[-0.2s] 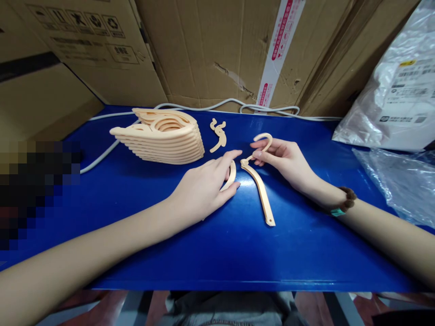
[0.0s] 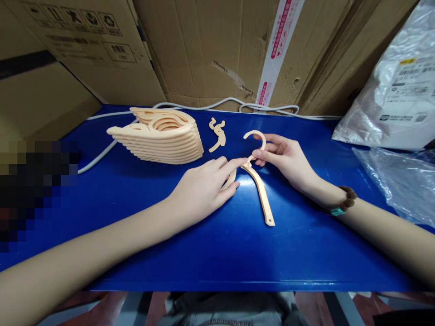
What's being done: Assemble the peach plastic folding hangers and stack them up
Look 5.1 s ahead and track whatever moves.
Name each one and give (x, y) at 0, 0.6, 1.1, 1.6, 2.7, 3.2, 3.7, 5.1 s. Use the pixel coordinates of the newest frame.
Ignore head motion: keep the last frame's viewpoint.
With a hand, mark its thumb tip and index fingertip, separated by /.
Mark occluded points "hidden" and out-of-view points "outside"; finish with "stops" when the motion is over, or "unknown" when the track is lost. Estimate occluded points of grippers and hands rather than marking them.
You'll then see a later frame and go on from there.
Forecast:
peach curved hanger arm: (229, 182) (226, 182) (228, 176) (229, 176) (236, 170) (237, 171) (237, 171) (221, 179)
left hand: (236, 182)/(245, 162) (232, 182)/(238, 158) (231, 178)/(240, 161) (237, 177)/(240, 172) (238, 175)/(245, 170) (238, 175)/(245, 168) (236, 177)/(243, 166) (239, 183)/(242, 172)
right hand: (254, 152)/(252, 137) (256, 153)/(253, 140) (260, 147)/(264, 143) (261, 152)/(262, 124) (259, 154)/(254, 128) (258, 155)/(253, 130) (258, 157)/(252, 132) (259, 156)/(249, 136)

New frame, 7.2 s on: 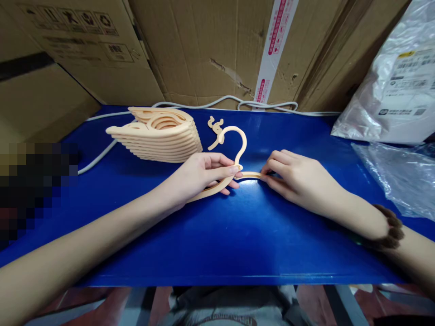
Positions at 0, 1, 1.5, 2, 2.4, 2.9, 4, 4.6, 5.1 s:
peach hanger hook: (243, 139) (240, 143) (242, 142) (247, 146) (250, 148) (248, 148) (247, 143) (249, 149) (249, 151)
peach curved hanger arm: (260, 176) (261, 183) (259, 179) (261, 181) (261, 181) (256, 183) (258, 185) (257, 185) (255, 189)
left hand: (245, 170)/(241, 172) (241, 162)/(247, 166) (243, 165)/(248, 163) (244, 169)/(250, 166) (245, 172)/(251, 170) (243, 177)/(247, 176) (242, 171)/(248, 171) (241, 175)/(247, 175) (241, 180)/(244, 182)
right hand: (266, 176)/(264, 177) (258, 195)/(264, 187) (261, 186)/(253, 177) (263, 185)/(254, 177) (263, 185)/(254, 177) (261, 189)/(246, 173) (261, 189)/(249, 175) (261, 190)/(249, 175) (260, 193)/(246, 177)

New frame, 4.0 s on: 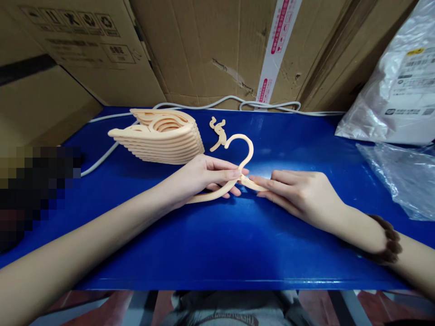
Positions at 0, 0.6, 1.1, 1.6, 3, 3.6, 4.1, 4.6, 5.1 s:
peach hanger hook: (249, 145) (251, 151) (251, 154) (252, 148) (254, 152) (258, 158) (256, 158) (254, 155) (269, 152)
peach curved hanger arm: (212, 196) (211, 197) (211, 199) (212, 198) hidden (205, 186) (205, 186) (209, 188) (255, 199)
peach curved hanger arm: (260, 188) (260, 188) (257, 192) (259, 192) (259, 191) (273, 173) (262, 162) (262, 159) (278, 151)
left hand: (245, 174)/(250, 174) (243, 177)/(250, 177) (243, 182)/(246, 185) (246, 178)/(250, 176) (244, 179)/(245, 189) (244, 189)/(236, 190) (244, 189)/(238, 187) (250, 197)/(245, 187) (252, 206)/(245, 197)
right hand: (264, 192)/(251, 177) (264, 192)/(251, 178) (263, 196)/(248, 180) (263, 199)/(247, 178) (260, 196)/(248, 185) (265, 186)/(264, 155) (267, 189)/(256, 173) (267, 191)/(251, 173) (276, 172)/(275, 174)

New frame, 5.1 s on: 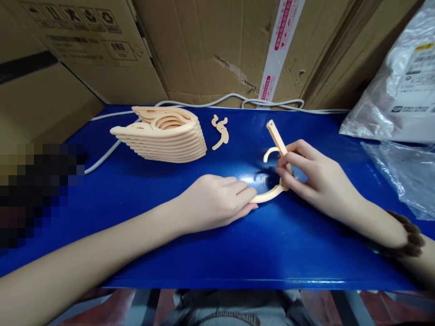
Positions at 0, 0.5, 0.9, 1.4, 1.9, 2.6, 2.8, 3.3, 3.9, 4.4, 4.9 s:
peach hanger hook: (273, 150) (273, 160) (273, 162) (273, 162) (274, 160) (272, 163) (271, 163) (277, 159) (279, 158) stops
peach curved hanger arm: (258, 198) (268, 189) (270, 185) (270, 185) (272, 183) (272, 182) (266, 182) (262, 191) (264, 185) stops
peach curved hanger arm: (282, 149) (278, 152) (274, 153) (273, 154) (275, 153) (271, 156) (273, 156) (288, 152) (290, 152) (290, 147) (291, 147)
small peach hanger clip: (221, 138) (221, 138) (221, 138) (221, 137) (235, 155) (231, 163) (233, 165) (237, 168) (243, 174) (245, 178) (242, 184)
left hand: (256, 205)/(248, 196) (247, 184)/(246, 178) (245, 183)/(248, 154) (245, 183)/(246, 155) (234, 177)/(252, 162) (220, 175)/(238, 158) (219, 171)/(237, 155) (233, 175)/(224, 168) (241, 176)/(232, 182) (242, 179)/(234, 187) (248, 193)/(232, 190)
right hand: (280, 171)/(279, 173) (286, 166)/(277, 173) (286, 161)/(282, 168) (285, 161)/(283, 168) (284, 159)/(283, 162) (279, 164)/(274, 163) (265, 188)/(266, 182) (265, 196)/(267, 193) (267, 189)/(265, 182) (270, 188)/(260, 178) (268, 190)/(260, 178)

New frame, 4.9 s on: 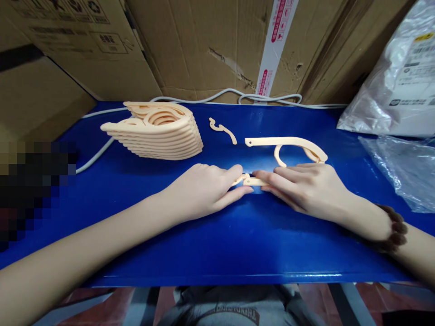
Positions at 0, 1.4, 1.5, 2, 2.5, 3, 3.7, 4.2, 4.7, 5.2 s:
peach hanger hook: (277, 151) (272, 156) (272, 156) (271, 157) (270, 157) (269, 154) (263, 150) (263, 159) (263, 148) (266, 146)
peach curved hanger arm: (262, 183) (259, 186) (259, 186) (259, 188) (259, 186) (260, 186) (263, 181) (263, 176) (272, 194) (273, 197)
peach curved hanger arm: (288, 141) (281, 147) (282, 147) (281, 148) (280, 149) (278, 145) (270, 140) (262, 151) (269, 141) (273, 140)
small peach hanger clip: (239, 179) (238, 185) (238, 186) (237, 187) (234, 190) (235, 190) (235, 188) (231, 184) (237, 204) (240, 206)
left hand: (245, 189)/(229, 186) (242, 186)/(225, 188) (242, 187)/(224, 188) (242, 187)/(223, 190) (244, 193)/(225, 189) (245, 196)/(225, 191) (240, 187)/(226, 190) (235, 182)/(222, 184) (232, 205)/(225, 206) (235, 202)/(238, 200)
right hand: (265, 185)/(258, 174) (264, 190)/(252, 177) (263, 190)/(252, 179) (262, 191)/(254, 182) (262, 191)/(252, 180) (263, 190)/(252, 180) (266, 186)/(259, 176) (279, 160)/(277, 160) (280, 157)/(268, 153) (280, 156)/(269, 151)

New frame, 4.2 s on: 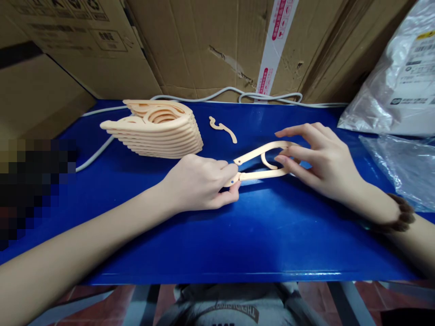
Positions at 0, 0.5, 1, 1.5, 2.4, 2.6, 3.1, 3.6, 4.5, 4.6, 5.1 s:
peach hanger hook: (264, 158) (264, 146) (266, 145) (268, 144) (267, 144) (265, 147) (261, 155) (254, 174) (243, 178) (242, 177) (234, 170)
peach curved hanger arm: (264, 175) (272, 193) (273, 195) (264, 186) (264, 184) (265, 184) (261, 185) (241, 193) (236, 168) (239, 163) (235, 154)
peach curved hanger arm: (262, 149) (270, 140) (274, 139) (276, 138) (276, 138) (273, 140) (269, 148) (264, 177) (243, 194) (243, 190) (236, 182)
small peach hanger clip: (232, 182) (237, 203) (240, 204) (254, 166) (259, 178) (259, 178) (248, 176) (247, 172) (246, 166) (245, 166) (239, 159)
left hand: (235, 180)/(223, 182) (232, 203)/(225, 204) (235, 200)/(239, 198) (234, 173)/(245, 176) (243, 182)/(240, 182) (242, 180)/(240, 179) (240, 176)/(244, 171) (237, 169)/(238, 166) (236, 173)/(242, 171) (236, 172)/(241, 168) (227, 163)/(229, 164)
right hand: (280, 158)/(277, 158) (280, 156)/(269, 152) (281, 155)/(270, 150) (281, 154)/(272, 146) (279, 156)/(271, 150) (277, 159)/(272, 153) (274, 164)/(267, 158) (263, 200)/(262, 192) (258, 179)/(252, 175) (255, 152)/(250, 149) (219, 124)/(223, 124)

